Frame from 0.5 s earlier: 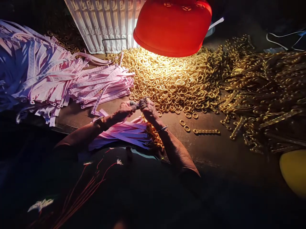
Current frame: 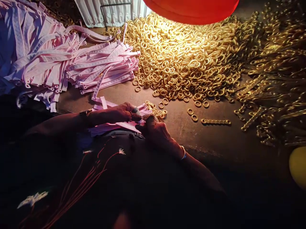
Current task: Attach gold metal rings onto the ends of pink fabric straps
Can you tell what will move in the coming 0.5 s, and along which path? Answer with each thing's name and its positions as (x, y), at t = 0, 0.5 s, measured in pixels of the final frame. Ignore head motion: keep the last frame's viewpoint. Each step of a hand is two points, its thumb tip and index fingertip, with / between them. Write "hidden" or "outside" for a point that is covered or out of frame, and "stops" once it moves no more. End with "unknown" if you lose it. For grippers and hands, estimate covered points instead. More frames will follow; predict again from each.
left hand: (143, 121)/(136, 120) (145, 128)/(135, 130)
right hand: (137, 125)/(142, 123) (132, 132)/(140, 130)

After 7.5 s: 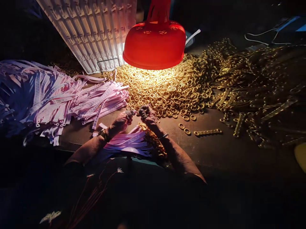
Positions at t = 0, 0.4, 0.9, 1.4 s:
gold metal ring: (137, 113) (139, 113) (140, 112) (145, 139)
left hand: (136, 112)/(132, 115) (141, 113)/(135, 117) (140, 114)/(136, 116) (145, 141)/(141, 144)
right hand: (140, 108)/(139, 111) (139, 108)/(141, 114) (140, 107)/(142, 113) (139, 143)/(144, 141)

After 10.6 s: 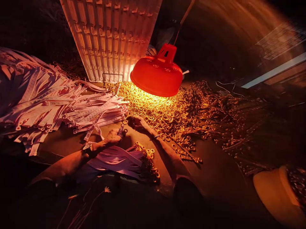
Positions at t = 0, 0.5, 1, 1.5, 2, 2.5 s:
gold metal ring: hidden hidden (143, 106) (132, 125) (134, 127) (132, 131)
right hand: (129, 123)/(128, 119) (138, 99)/(138, 98) (142, 105)/(139, 102) (134, 125)/(131, 122) (135, 126)/(133, 128) (135, 130)/(136, 134)

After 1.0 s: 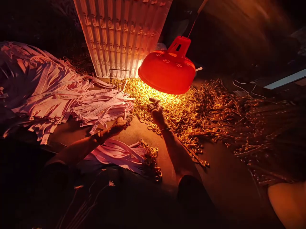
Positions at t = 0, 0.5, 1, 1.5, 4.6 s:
gold metal ring: (149, 104) (137, 122) (139, 125) (137, 128) (143, 148)
left hand: (135, 117)/(135, 117) (138, 123)/(135, 125) (136, 122)/(137, 122) (138, 131)/(135, 132) (142, 149)/(137, 148)
right hand: (148, 102)/(146, 100) (139, 123)/(136, 119) (140, 124)/(138, 126) (140, 128)/(141, 132) (137, 154)/(140, 150)

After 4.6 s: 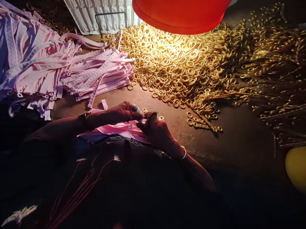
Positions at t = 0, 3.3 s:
left hand: (143, 117)/(137, 117) (97, 81)/(95, 82)

